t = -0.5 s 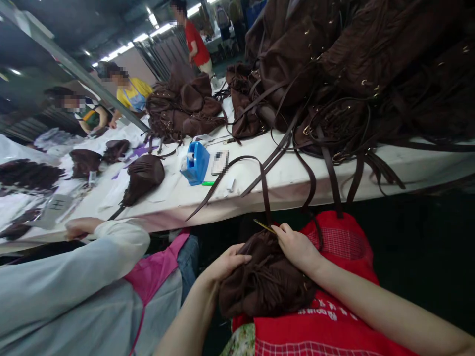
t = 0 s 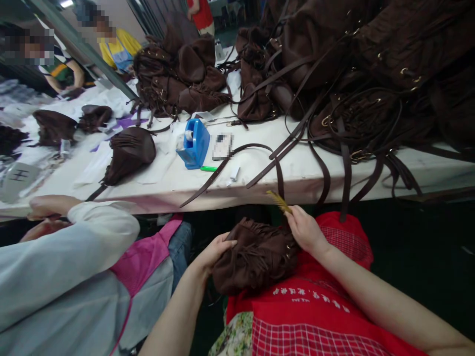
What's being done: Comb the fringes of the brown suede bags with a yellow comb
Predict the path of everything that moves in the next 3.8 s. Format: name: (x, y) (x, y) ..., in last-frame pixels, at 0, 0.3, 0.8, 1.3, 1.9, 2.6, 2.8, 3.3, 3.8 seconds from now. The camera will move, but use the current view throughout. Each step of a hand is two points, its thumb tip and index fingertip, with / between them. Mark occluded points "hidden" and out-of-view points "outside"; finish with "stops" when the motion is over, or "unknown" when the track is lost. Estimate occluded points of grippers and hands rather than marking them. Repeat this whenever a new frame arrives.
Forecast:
brown suede fringed bag: (254, 257) (246, 259) (252, 263) (263, 254) (272, 240) stops
yellow comb: (281, 203) (252, 229) (254, 241) (280, 213) (281, 222) (305, 203) (289, 229) (291, 211) (292, 226)
left hand: (238, 244)/(243, 237) (238, 244)/(224, 233) (254, 253)/(261, 242) (263, 253)/(272, 243) (262, 235)/(278, 224) (259, 236)/(270, 230) (258, 236)/(269, 229) (258, 237)/(270, 226) (257, 238)/(271, 225)
right hand: (285, 216)/(281, 214) (262, 240)/(256, 237) (272, 246)/(260, 234) (294, 225)/(288, 219) (301, 231)/(287, 218) (323, 214)/(312, 209) (313, 238)/(299, 226) (310, 222)/(301, 211) (316, 234)/(302, 221)

